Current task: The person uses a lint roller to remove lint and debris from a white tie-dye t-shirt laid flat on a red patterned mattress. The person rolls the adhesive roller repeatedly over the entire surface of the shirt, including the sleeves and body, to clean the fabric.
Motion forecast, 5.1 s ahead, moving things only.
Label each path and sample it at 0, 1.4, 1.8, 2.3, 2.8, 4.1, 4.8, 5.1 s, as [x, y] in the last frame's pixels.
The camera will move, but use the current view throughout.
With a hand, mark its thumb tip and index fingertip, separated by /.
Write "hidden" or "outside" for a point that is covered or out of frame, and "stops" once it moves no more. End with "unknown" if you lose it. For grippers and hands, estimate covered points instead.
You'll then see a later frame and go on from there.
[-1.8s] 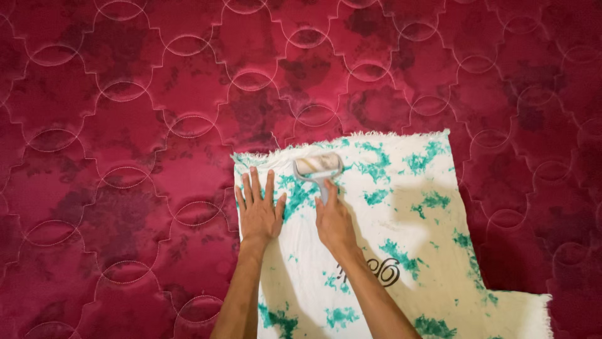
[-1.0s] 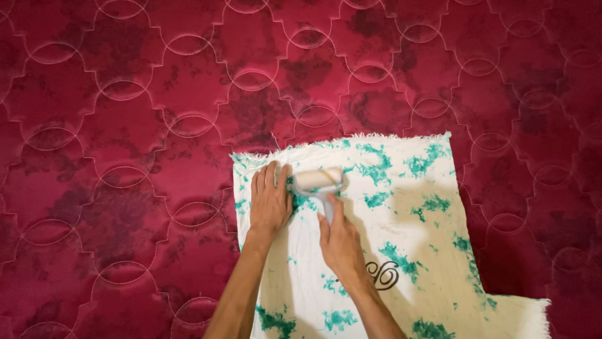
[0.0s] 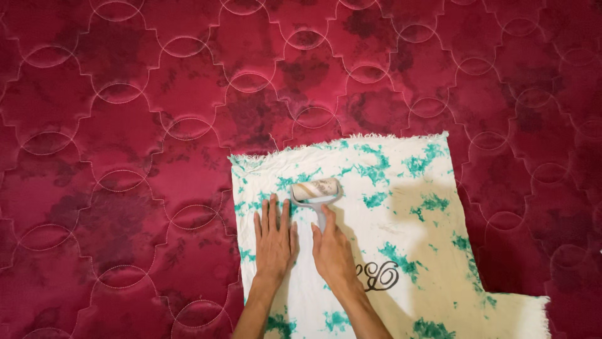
lint roller with gray handle: [316, 194] [314, 200] [312, 187] [314, 202] [315, 222] [315, 214] [317, 221] [319, 250]
left hand: [293, 226]/[285, 200] [302, 267]/[291, 242] [303, 265]/[291, 239] [302, 264]/[291, 239] [300, 268]/[286, 244] [295, 270]/[278, 246] stops
right hand: [314, 225]/[327, 206] [310, 232]/[322, 210] [310, 218]/[320, 198] [310, 231]/[322, 210] [314, 255]/[325, 234] [311, 243]/[322, 222] [313, 251]/[324, 228] [319, 282]/[330, 260]

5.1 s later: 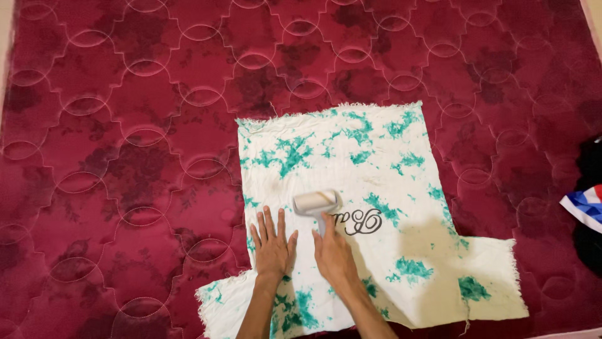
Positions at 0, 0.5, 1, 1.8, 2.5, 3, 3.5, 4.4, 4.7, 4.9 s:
lint roller with gray handle: [316, 204] [313, 193] [315, 203] [317, 214] [318, 231] [323, 227] [322, 226] [333, 258] [331, 263] [331, 253]
left hand: [295, 233]/[279, 209] [295, 232]/[279, 208] [295, 232]/[279, 209] [297, 231]/[280, 208] [300, 274]/[286, 249] [302, 274]/[288, 247] [302, 273]/[287, 247] [330, 312]/[307, 272] stops
right hand: [316, 232]/[326, 214] [312, 221]/[322, 204] [312, 230]/[323, 212] [315, 243]/[326, 224] [316, 262]/[327, 241] [321, 257]/[332, 235] [322, 256]/[332, 235] [332, 290]/[342, 266] [333, 296]/[341, 273] [330, 285]/[339, 262]

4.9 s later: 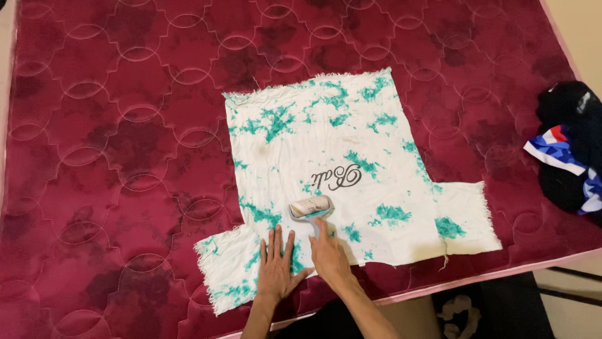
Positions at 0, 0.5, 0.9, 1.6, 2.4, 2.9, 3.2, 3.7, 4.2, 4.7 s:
lint roller with gray handle: [311, 210] [318, 223] [320, 232] [314, 216] [311, 217] [319, 240] [318, 238] [324, 246] [332, 267] [333, 268]
left hand: [312, 269]/[290, 230] [311, 268]/[287, 232] [310, 268]/[286, 230] [310, 267]/[286, 230] [306, 265]/[283, 229] [307, 266]/[283, 229] [304, 271]/[289, 243] [308, 287]/[295, 258] stops
right hand: [311, 238]/[319, 219] [320, 252]/[329, 233] [323, 263]/[330, 242] [315, 244]/[324, 224] [311, 245]/[321, 226] [320, 273]/[329, 252] [320, 271]/[329, 249] [325, 279]/[334, 257] [334, 302]/[344, 280] [336, 302]/[345, 279]

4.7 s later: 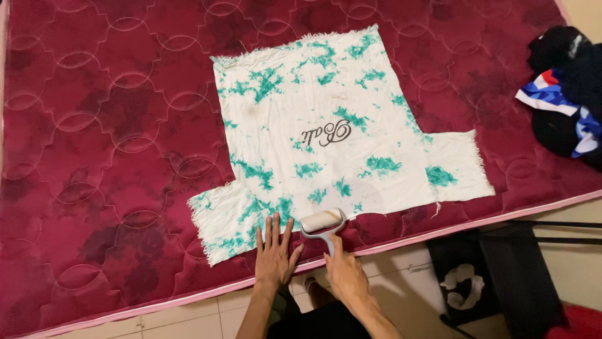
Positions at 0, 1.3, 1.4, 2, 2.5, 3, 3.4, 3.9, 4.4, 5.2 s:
lint roller with gray handle: [323, 224] [326, 220] [327, 226] [326, 222] [325, 221] [320, 203] [319, 199] [324, 215] [313, 214] [296, 221]
left hand: [301, 246]/[289, 217] [301, 251]/[278, 225] [301, 250]/[279, 225] [301, 249]/[278, 224] [301, 249]/[278, 224] [301, 249]/[278, 224] [301, 250]/[279, 225] [302, 253]/[279, 227] [300, 259]/[283, 242] [314, 249]/[296, 234]
right hand: [326, 255]/[335, 234] [328, 250]/[337, 228] [330, 253]/[338, 231] [329, 247]/[337, 226] [329, 247]/[337, 225] [320, 228]/[328, 208] [319, 226]/[329, 204] [326, 238]/[334, 218] [316, 240]/[323, 220] [317, 239]/[312, 236]

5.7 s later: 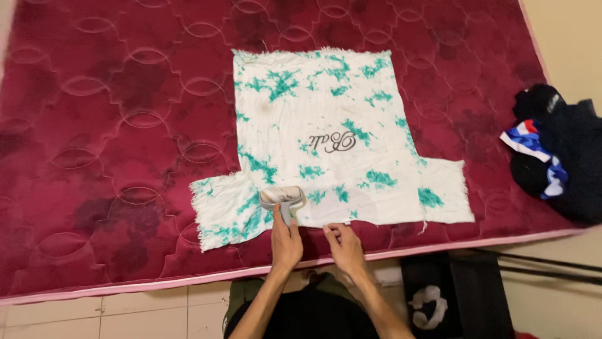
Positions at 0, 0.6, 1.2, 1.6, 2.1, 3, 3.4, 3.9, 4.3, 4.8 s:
lint roller with gray handle: [282, 199] [283, 222] [279, 186] [282, 214] [282, 193] [283, 195] [283, 208] [278, 187] [277, 173] [274, 192]
left hand: [292, 220]/[276, 202] [291, 244]/[273, 225] [287, 203]/[270, 187] [289, 232]/[271, 213] [288, 211]/[272, 194] [287, 213]/[272, 195] [286, 226]/[272, 208] [283, 206]/[268, 189] [282, 193]/[267, 175] [279, 210]/[264, 194]
right hand: [326, 230]/[329, 227] [326, 227]/[329, 211] [324, 235]/[327, 212] [325, 234]/[327, 210] [326, 233]/[327, 209] [324, 230]/[326, 213] [319, 212]/[323, 204] [307, 226]/[306, 211] [305, 226]/[305, 214] [307, 212]/[311, 200]

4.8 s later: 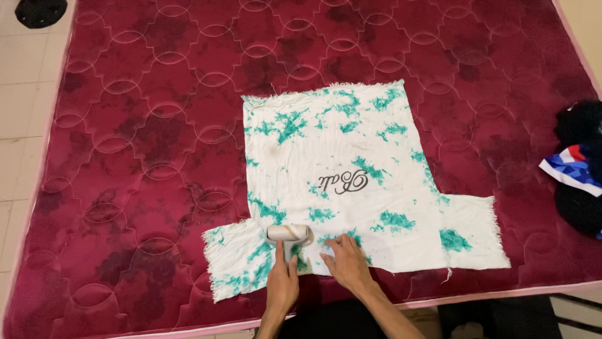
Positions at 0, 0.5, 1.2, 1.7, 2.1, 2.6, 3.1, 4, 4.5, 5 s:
lint roller with gray handle: [288, 237] [286, 216] [285, 216] [283, 214] [284, 210] [282, 195] [277, 215] [279, 189] [278, 161] [274, 175]
left hand: [293, 258]/[278, 240] [292, 238]/[275, 219] [291, 237]/[275, 219] [288, 235]/[271, 215] [290, 229]/[273, 209] [288, 215]/[272, 197] [282, 236]/[265, 216] [284, 211]/[269, 192] [282, 179]/[268, 163] [277, 197]/[262, 181]
right hand: [323, 256]/[327, 243] [327, 258]/[327, 237] [319, 253]/[320, 231] [318, 256]/[319, 233] [318, 254]/[319, 234] [317, 253]/[318, 236] [308, 205]/[312, 190] [283, 159]/[280, 147] [295, 151]/[300, 139] [296, 194]/[308, 169]

